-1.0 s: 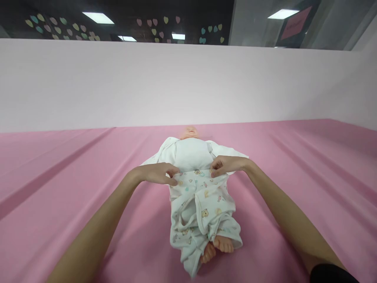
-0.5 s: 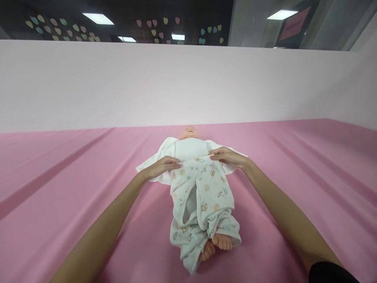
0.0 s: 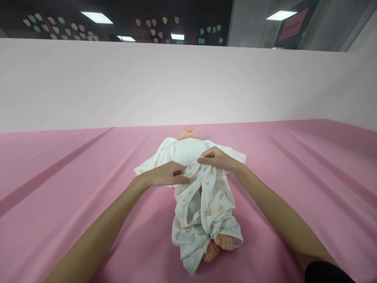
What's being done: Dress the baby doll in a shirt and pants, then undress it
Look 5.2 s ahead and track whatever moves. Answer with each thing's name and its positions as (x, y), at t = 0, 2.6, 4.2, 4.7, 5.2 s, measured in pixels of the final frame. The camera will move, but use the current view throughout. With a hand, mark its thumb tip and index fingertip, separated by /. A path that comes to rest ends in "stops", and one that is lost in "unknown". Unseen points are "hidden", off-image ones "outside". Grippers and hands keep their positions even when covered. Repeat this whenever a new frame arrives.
white printed baby pants: (204, 206) (209, 192) (201, 186) (199, 180) (199, 181)
baby doll: (196, 175) (198, 169) (194, 164) (193, 160) (195, 161)
left hand: (191, 181)/(175, 177) (180, 154)/(177, 161) (179, 149)/(184, 154) (171, 143)/(182, 143) (180, 147)/(178, 151)
right hand: (197, 163)/(213, 162) (210, 148)/(208, 151) (203, 145)/(202, 149) unknown

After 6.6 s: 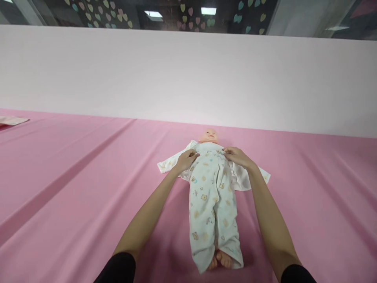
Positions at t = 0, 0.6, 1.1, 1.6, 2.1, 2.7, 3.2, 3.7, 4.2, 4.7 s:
white printed baby shirt: (209, 149) (211, 151) (211, 151) (212, 157) (215, 165) (210, 163) stops
left hand: (199, 154)/(195, 158) (193, 150)/(188, 147) (186, 149)/(186, 148) (211, 160)/(204, 161) (221, 172)/(216, 177) (206, 145)/(206, 144) (208, 145)/(214, 140) (206, 144)/(210, 145) (212, 144)/(212, 143) (210, 144)/(214, 142)
right hand: (224, 154)/(223, 156) (229, 152)/(229, 151) (235, 154)/(236, 156) (247, 158)/(246, 157) (223, 150)/(218, 141) (215, 147)/(214, 146) (222, 143)/(218, 141) (221, 143)/(221, 143) (219, 146)/(217, 142) (218, 144)/(215, 142)

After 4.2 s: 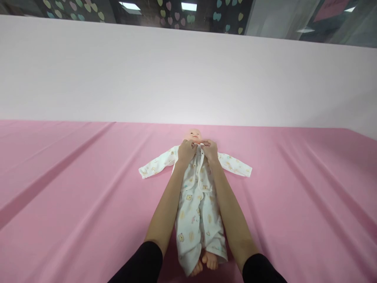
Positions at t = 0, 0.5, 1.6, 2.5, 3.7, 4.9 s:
left hand: (195, 145)/(195, 144) (193, 145)/(197, 143) (193, 145)/(193, 140) (195, 154)/(198, 154) (193, 156)/(199, 146) (193, 153)/(200, 147)
right hand: (202, 146)/(200, 143) (200, 145)/(198, 143) (198, 145)/(199, 143) (202, 155)/(200, 159) (199, 152)/(200, 158) (199, 155)/(199, 155)

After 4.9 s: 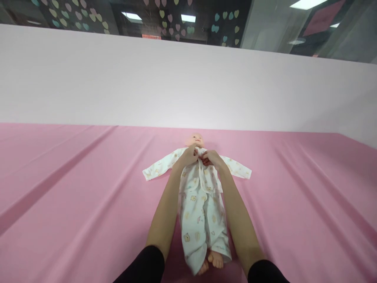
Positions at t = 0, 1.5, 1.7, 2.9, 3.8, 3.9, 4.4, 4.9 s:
left hand: (196, 156)/(202, 150) (196, 174)/(200, 174) (196, 174)/(200, 173) (196, 174)/(196, 166) (196, 176)/(201, 173) (196, 175)/(202, 175) (199, 176)/(200, 173) (199, 180)/(201, 176)
right hand: (201, 159)/(201, 158) (204, 176)/(202, 173) (204, 174)/(201, 175) (202, 174)/(197, 174) (204, 175)/(200, 176) (204, 174)/(200, 176) (204, 174)/(201, 175) (206, 171)/(204, 172)

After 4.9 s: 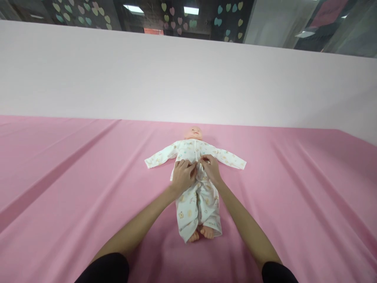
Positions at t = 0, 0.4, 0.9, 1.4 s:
left hand: (195, 168)/(198, 164) (195, 169)/(198, 165) (196, 171)/(200, 168) (194, 180)/(199, 179)
right hand: (201, 160)/(200, 160) (201, 162)/(197, 163) (200, 160)/(200, 160) (199, 171)/(193, 163)

